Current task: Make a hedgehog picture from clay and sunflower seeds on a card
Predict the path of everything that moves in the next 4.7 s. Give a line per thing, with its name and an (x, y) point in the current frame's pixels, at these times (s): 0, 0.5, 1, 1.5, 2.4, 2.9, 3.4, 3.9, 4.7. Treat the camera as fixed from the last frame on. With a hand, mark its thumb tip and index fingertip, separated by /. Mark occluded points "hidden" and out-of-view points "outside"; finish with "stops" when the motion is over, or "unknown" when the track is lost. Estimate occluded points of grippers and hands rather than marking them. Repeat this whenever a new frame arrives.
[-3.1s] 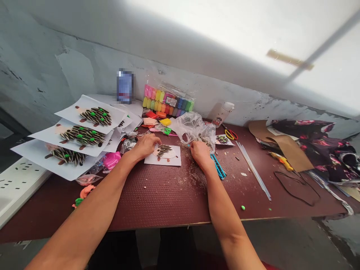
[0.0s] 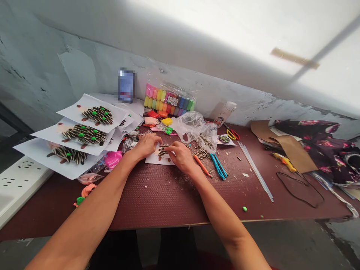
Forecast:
right hand: (168, 150)/(162, 150) (166, 152)/(162, 152) (175, 147)/(171, 147) (198, 148)/(195, 147) (179, 148)/(175, 148) (176, 144)/(179, 144) (185, 146)/(181, 146) (186, 149)/(184, 148) (172, 150)/(169, 151)

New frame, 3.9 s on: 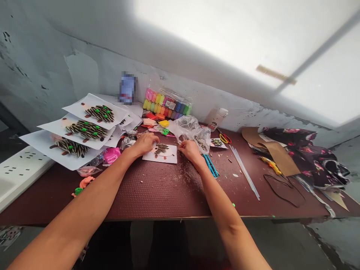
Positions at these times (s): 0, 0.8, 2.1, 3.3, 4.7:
striped sunflower seed: (178, 147) (166, 149) hidden hidden hidden
right hand: (181, 149)/(179, 148) (168, 149)/(165, 150) (165, 151)/(163, 153) (192, 152)/(188, 153) (166, 153)/(164, 154)

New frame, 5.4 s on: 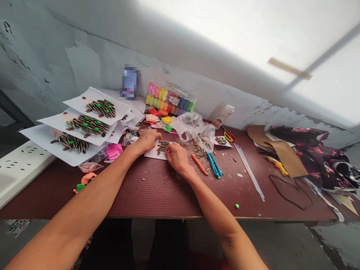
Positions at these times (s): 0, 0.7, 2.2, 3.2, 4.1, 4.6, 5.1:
striped sunflower seed: hidden hidden (179, 148) (173, 147) (165, 150) (165, 150) hidden
right hand: (167, 151)/(165, 152) (196, 149)/(192, 150) (182, 147)/(179, 148) (176, 148)/(173, 148) (167, 150)/(162, 150) stops

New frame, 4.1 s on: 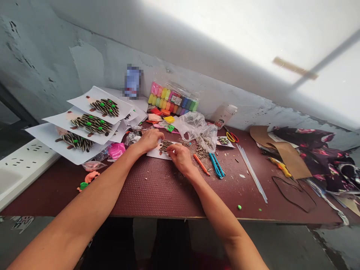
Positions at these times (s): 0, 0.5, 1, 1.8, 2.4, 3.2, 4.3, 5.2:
striped sunflower seed: hidden hidden hidden hidden hidden (191, 144) (173, 148) hidden
right hand: (169, 150)/(164, 150) (168, 150)/(164, 152) (168, 150)/(166, 151) (200, 150)/(196, 149) (194, 150)/(192, 149) (193, 145)/(191, 146) (177, 148)/(172, 149) (187, 144)/(184, 145)

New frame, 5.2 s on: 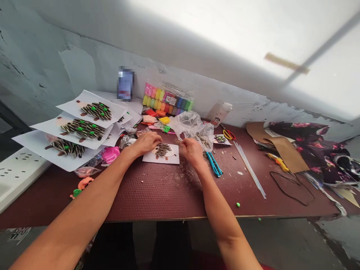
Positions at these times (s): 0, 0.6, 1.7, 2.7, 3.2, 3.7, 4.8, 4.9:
right hand: (183, 144)/(181, 145) (194, 151)/(195, 150) (175, 147)/(172, 147) (173, 147)/(168, 146) (183, 143)/(178, 143) (186, 144)/(183, 145) (176, 148)/(172, 148) (176, 148)/(171, 148)

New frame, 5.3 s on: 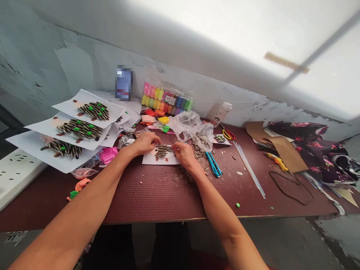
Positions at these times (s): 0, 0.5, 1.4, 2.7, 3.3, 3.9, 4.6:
right hand: (174, 149)/(169, 149) (182, 144)/(179, 144) (191, 144)/(187, 143) (177, 149)/(172, 149) (175, 149)/(170, 150) (178, 148)/(173, 148) (175, 151)/(173, 153)

